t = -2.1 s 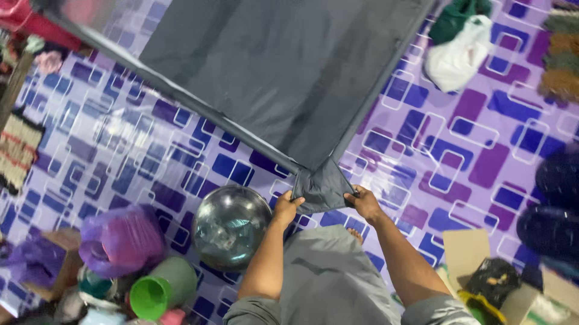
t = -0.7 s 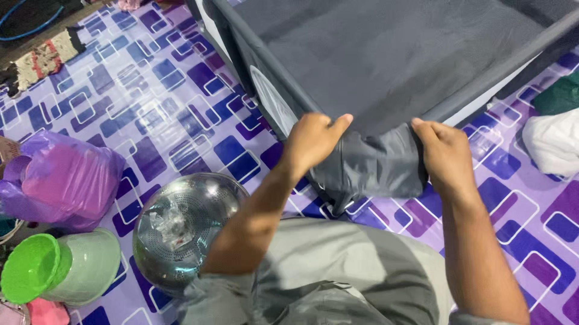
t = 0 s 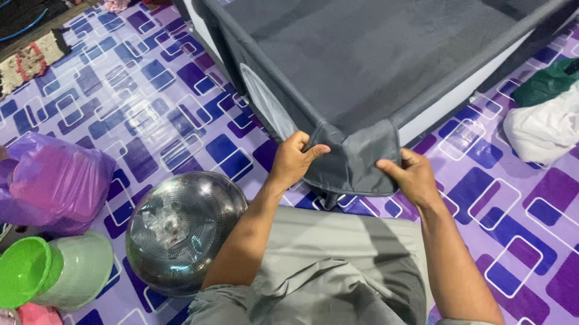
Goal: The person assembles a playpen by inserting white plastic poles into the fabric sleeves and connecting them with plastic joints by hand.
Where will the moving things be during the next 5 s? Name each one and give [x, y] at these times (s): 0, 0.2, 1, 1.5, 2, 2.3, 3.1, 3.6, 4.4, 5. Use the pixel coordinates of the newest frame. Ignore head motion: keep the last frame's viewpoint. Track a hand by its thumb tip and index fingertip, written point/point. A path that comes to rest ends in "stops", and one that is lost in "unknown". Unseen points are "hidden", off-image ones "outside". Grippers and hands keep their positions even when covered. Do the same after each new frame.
gray fabric and mesh playpen: [371, 50] [376, 48] [371, 49] [379, 49] [381, 53] [375, 55] [357, 53] [366, 52] [319, 60] [318, 57]
left hand: [331, 150]/[308, 154] [348, 141]/[330, 113] [384, 128]/[368, 135] [384, 159]/[391, 129] [405, 125]/[381, 136] [408, 135]/[377, 136] [395, 140]/[371, 139] [321, 119]/[311, 110] [327, 158]/[318, 154] [327, 155]/[329, 151]
right hand: [381, 161]/[382, 156] [377, 177]/[377, 162] [399, 163]/[388, 161] [381, 172]/[387, 165] [363, 166]/[374, 168] [369, 158]/[366, 149] [358, 150]/[363, 135] [409, 121]/[414, 115] [324, 128]/[336, 128] [314, 140]/[342, 141]

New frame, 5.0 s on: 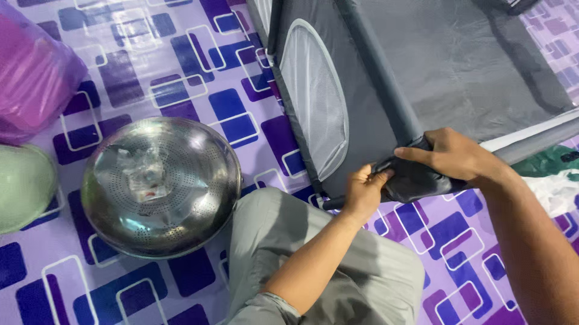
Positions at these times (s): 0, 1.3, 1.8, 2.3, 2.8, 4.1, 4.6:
gray fabric and mesh playpen: [443, 63] [469, 54] [470, 56] [476, 26] outside outside outside
left hand: [390, 171]/[392, 167] [407, 143]/[409, 131] [449, 141]/[437, 139] [441, 146]/[432, 140] [443, 149]/[433, 140] [464, 187]/[443, 177] [577, 134]/[570, 96]
right hand: [399, 155]/[422, 166] [478, 147]/[464, 155] [455, 165]/[455, 161] [463, 176]/[457, 161] [450, 180]/[448, 167] outside outside

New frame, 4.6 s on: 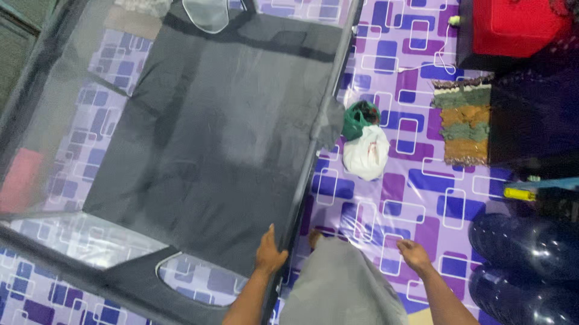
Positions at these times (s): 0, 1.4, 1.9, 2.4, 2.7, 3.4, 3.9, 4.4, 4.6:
gray fabric and mesh playpen: [204, 135] [253, 79] [247, 81] [244, 87] [244, 88] [240, 96] [235, 99] [235, 112] [234, 118]
left hand: [286, 250]/[270, 224] [325, 125]/[330, 107] [318, 99]/[314, 103] [317, 98]/[322, 108] [317, 102]/[321, 103] [312, 120]/[317, 129] [311, 130]/[314, 145] [296, 182]/[294, 182] [276, 238]/[275, 243]
right hand: [393, 238]/[394, 237] [354, 119]/[343, 120] [343, 111]/[343, 110] [322, 115]/[320, 113] [319, 117]/[318, 113] [317, 139]/[316, 135] [315, 147]/[314, 141] [325, 143]/[318, 146] [305, 160]/[310, 162]

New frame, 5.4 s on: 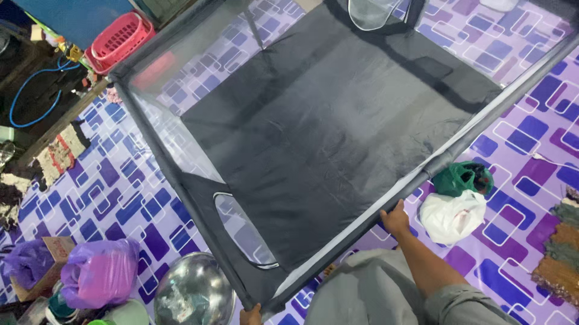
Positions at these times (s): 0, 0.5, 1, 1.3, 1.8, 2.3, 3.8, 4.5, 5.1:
gray fabric and mesh playpen: [326, 131] [324, 128] [317, 125] [307, 143] [287, 171] [253, 199] [309, 175] [319, 146] [319, 146]
left hand: [260, 287]/[254, 295] [258, 300]/[250, 311] [258, 305]/[246, 318] [261, 311]/[255, 315] [261, 310]/[257, 310] [259, 320]/[259, 310] [281, 267]/[282, 271] [214, 298]/[217, 297] [309, 269]/[308, 268]
right hand: [379, 209]/[405, 196] [377, 222]/[383, 211] [383, 220]/[388, 211] [384, 213]/[387, 211] [334, 223]/[335, 222] [259, 258]/[264, 260] [300, 238]/[302, 240] [307, 259]/[308, 251] [490, 249]/[485, 242]

